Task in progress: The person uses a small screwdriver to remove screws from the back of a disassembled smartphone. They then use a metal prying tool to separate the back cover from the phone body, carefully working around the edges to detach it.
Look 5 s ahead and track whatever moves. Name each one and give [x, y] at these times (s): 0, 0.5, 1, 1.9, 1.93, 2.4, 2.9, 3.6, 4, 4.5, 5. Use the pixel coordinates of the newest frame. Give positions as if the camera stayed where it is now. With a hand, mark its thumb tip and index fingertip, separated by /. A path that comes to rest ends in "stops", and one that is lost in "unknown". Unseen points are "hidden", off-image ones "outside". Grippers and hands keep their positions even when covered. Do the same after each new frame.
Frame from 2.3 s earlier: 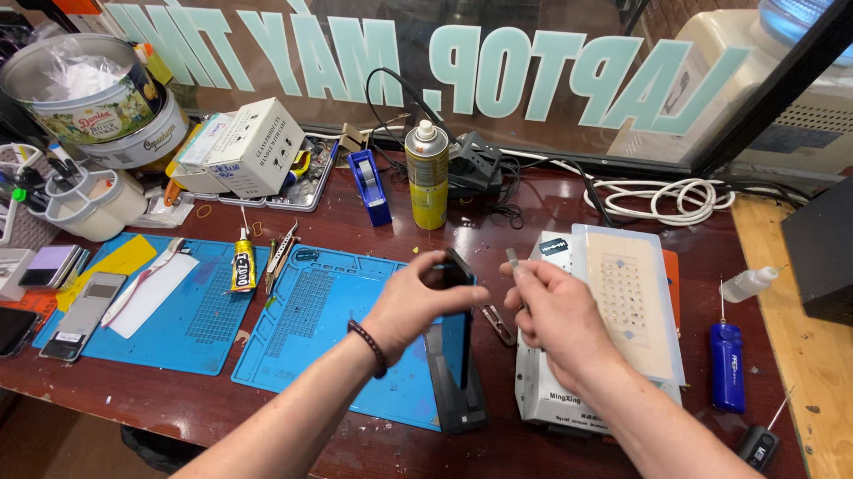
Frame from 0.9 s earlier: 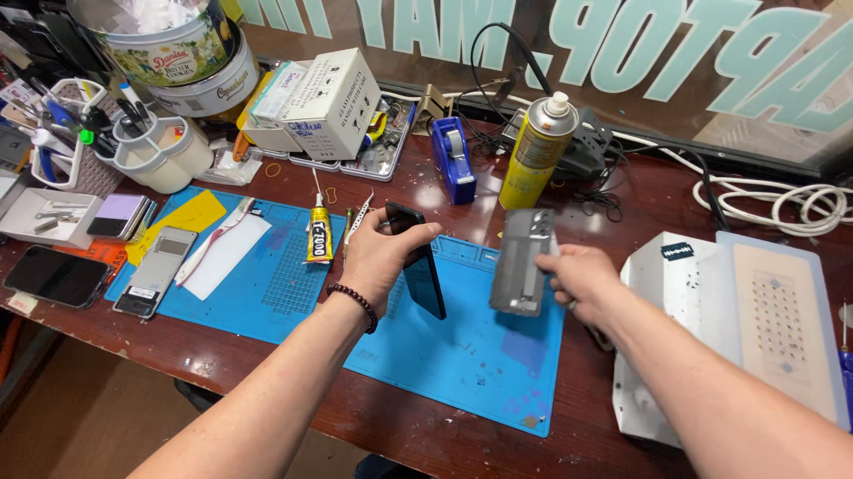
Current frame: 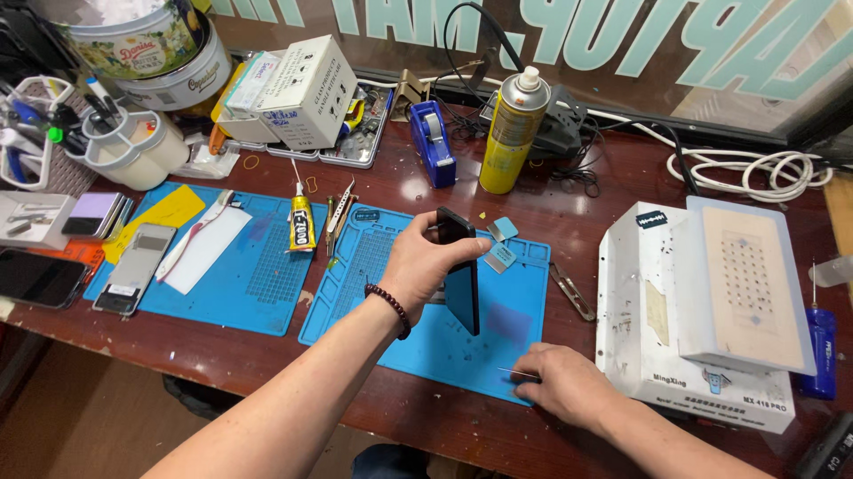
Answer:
black smartphone body: [460, 273] [469, 297] [502, 260] [644, 213] [646, 213] [647, 210] [635, 205] [570, 220] [438, 256] [433, 280] [515, 229]
flat metal prying tool: [521, 375] [488, 376] [601, 241] [781, 190] [777, 189] [760, 204] [731, 201] [621, 216] [531, 211] [513, 255] [556, 194]
left hand: [485, 245]/[462, 225] [498, 264]/[468, 239] [530, 227]/[506, 206] [697, 246]/[638, 168] [697, 247]/[638, 169] [701, 248]/[647, 183] [672, 238]/[628, 170] [588, 249]/[573, 181] [482, 258]/[461, 215] [453, 229]/[440, 230] [539, 211]/[508, 176]
right hand: [521, 394]/[513, 375] [513, 370]/[504, 363] [582, 253]/[575, 254] [727, 198]/[712, 206] [725, 200]/[711, 210] [714, 210]/[708, 221] [701, 210]/[698, 217] [613, 231]/[603, 236] [534, 227]/[543, 230] [508, 277]/[508, 264] [548, 213]/[535, 209]

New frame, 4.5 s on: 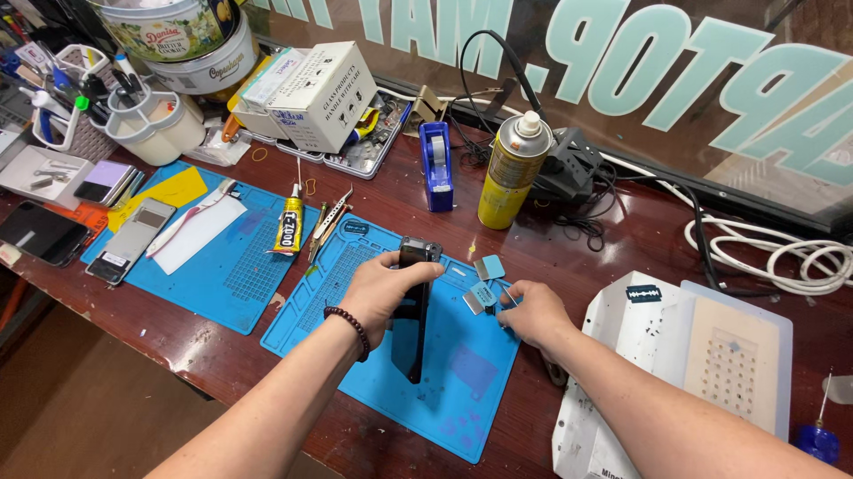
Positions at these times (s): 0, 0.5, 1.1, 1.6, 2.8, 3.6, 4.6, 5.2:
black smartphone body: [412, 317] [499, 287] [764, 348] outside [788, 332] [783, 297] [769, 291] [819, 335]
flat metal prying tool: [510, 298] [558, 251] outside outside outside hidden outside outside
left hand: [440, 269]/[431, 264] [525, 275]/[505, 226] [852, 272]/[819, 260] outside [703, 234]/[732, 287] [793, 258]/[817, 281] [771, 251]/[789, 268] [804, 226]/outside
right hand: [500, 320]/[504, 306] [545, 270]/[534, 262] outside outside outside outside outside outside

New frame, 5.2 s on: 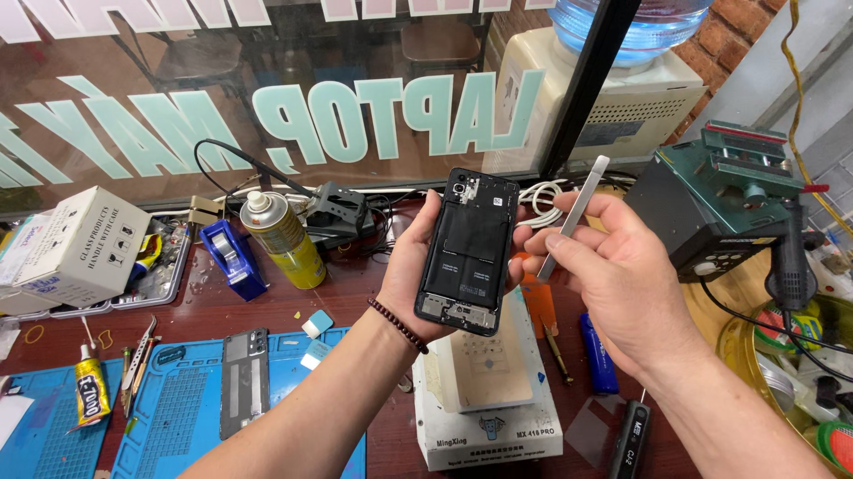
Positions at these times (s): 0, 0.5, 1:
black smartphone body: [468, 250] [463, 262] [461, 269]
flat metal prying tool: [573, 218] [549, 261] [527, 292]
left hand: [428, 189]/[509, 203] [425, 202]/[497, 208] [425, 213]/[495, 223]
right hand: [555, 234]/[552, 203] [524, 290]/[520, 279] [490, 311]/[501, 278]

